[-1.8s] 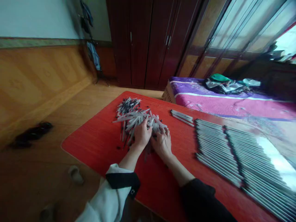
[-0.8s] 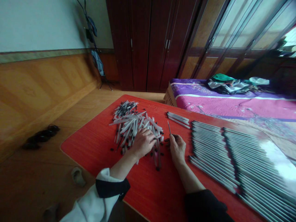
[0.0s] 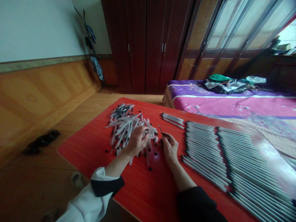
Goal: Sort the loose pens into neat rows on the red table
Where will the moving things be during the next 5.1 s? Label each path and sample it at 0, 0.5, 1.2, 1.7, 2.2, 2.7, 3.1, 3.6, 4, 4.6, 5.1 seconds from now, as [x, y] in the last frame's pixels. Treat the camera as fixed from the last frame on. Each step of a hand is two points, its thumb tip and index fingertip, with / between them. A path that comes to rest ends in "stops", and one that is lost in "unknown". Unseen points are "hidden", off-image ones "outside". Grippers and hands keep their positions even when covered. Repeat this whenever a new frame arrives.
thin black pen refill: [161, 131] [165, 121] [160, 128] [154, 130] hidden hidden hidden hidden hidden hidden hidden
translucent pen barrel: [149, 131] [140, 126] [146, 129] [146, 132] [140, 131] [147, 133] [152, 135] stops
small black pen tip: hidden hidden hidden hidden [156, 148] [152, 139] [154, 137] [160, 129] [160, 131] stops
left hand: [149, 133]/[151, 130] [141, 128]/[143, 126] [144, 132]/[147, 129] [146, 133]/[148, 131] [142, 130]/[143, 127] [147, 135]/[149, 131] [151, 137]/[152, 134] [148, 135]/[150, 133] stops
right hand: [163, 136]/[162, 133] [161, 135]/[165, 116] [170, 126]/[167, 125] [159, 130]/[157, 128] [158, 149]/[156, 151] [152, 140]/[151, 142] [154, 136]/[154, 139] [163, 131]/[160, 130] [162, 132]/[159, 131] [161, 132]/[160, 133] [161, 131]/[161, 135]

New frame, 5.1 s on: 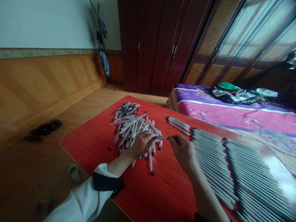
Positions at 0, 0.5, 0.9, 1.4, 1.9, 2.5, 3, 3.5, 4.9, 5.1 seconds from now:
translucent pen barrel: [160, 138] [160, 137] [160, 138] [159, 137] [160, 137] [160, 138] [160, 136] [159, 137] [146, 128] [144, 128]
left hand: [156, 139]/[159, 137] [156, 139]/[159, 137] [156, 140]/[159, 138] [156, 139]/[159, 137] [156, 139]/[158, 138] [157, 140]/[159, 138] [157, 139]/[159, 137] [157, 139]/[159, 138] [150, 131]/[149, 128] [150, 130]/[148, 128]
right hand: [170, 137]/[169, 140] [171, 136]/[169, 140] [170, 136]/[169, 143] [171, 136]/[168, 136] [170, 136]/[168, 135] [170, 136]/[169, 143] [170, 137]/[167, 137] [170, 137]/[168, 138] [166, 143]/[161, 138] [163, 145]/[157, 143]

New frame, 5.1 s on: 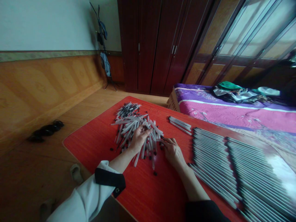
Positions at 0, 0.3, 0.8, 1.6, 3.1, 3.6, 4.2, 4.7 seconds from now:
translucent pen barrel: [146, 128] [146, 129] [150, 131] [153, 133] [175, 128] [174, 125] [176, 127] [176, 127]
left hand: [151, 130]/[150, 128] [149, 128]/[147, 127] [151, 130]/[149, 127] [153, 131]/[151, 130] [149, 131]/[148, 125] [147, 128]/[146, 121] [145, 126]/[146, 121] [149, 131]/[152, 127]
right hand: [165, 145]/[158, 143] [163, 146]/[161, 147] [163, 143]/[161, 142] [162, 142]/[159, 140] [184, 133]/[182, 132] [182, 128]/[180, 129] [156, 133]/[158, 134] [159, 140]/[157, 140]

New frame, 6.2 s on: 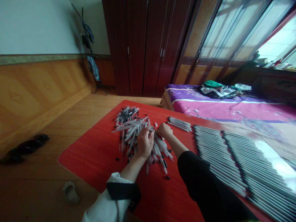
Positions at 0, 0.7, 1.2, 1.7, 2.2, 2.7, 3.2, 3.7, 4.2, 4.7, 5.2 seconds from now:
thin black pen refill: hidden [157, 130] [165, 134] [170, 135] [175, 131] [174, 132] hidden hidden hidden hidden hidden
translucent pen barrel: hidden hidden [157, 134] [158, 135] [159, 133] [160, 134] [158, 132] [152, 130] [154, 131] stops
left hand: [153, 131]/[153, 128] [153, 132]/[154, 129] [159, 135]/[162, 131] [161, 136]/[161, 135] [159, 135]/[161, 133] [160, 136]/[163, 134] [160, 135]/[161, 132] [154, 131]/[154, 129] [156, 133]/[156, 130] [156, 133]/[157, 131] [158, 134]/[159, 131]
right hand: [155, 130]/[159, 129] [157, 131]/[160, 130] [168, 136]/[164, 136] [175, 139]/[171, 134] [183, 130]/[180, 131] [181, 130]/[177, 131] [187, 135]/[183, 127] [184, 181]/[188, 163] [185, 188]/[188, 168] [213, 188]/[211, 178] [164, 180]/[172, 156]

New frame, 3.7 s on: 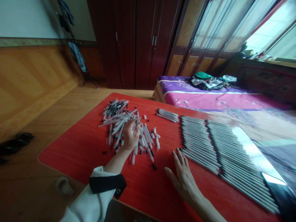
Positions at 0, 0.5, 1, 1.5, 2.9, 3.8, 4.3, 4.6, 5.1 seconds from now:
translucent pen barrel: [138, 122] [140, 122] [141, 122] [143, 123] [147, 125] [145, 123] [145, 123] [145, 123] [147, 125]
left hand: [140, 123]/[140, 121] [142, 124]/[142, 121] [142, 125]/[143, 122] [144, 125]/[145, 123] [149, 127]/[150, 124] [145, 126]/[147, 122] [145, 126]/[147, 122] [145, 126]/[147, 123] [146, 128]/[149, 125]
right hand: [168, 167]/[173, 150] [168, 172]/[171, 155] [193, 170]/[192, 162] [150, 167]/[158, 145] [158, 121]/[157, 121] [158, 130]/[156, 130] [154, 131]/[151, 131] [154, 132]/[153, 133] [155, 129]/[154, 129]

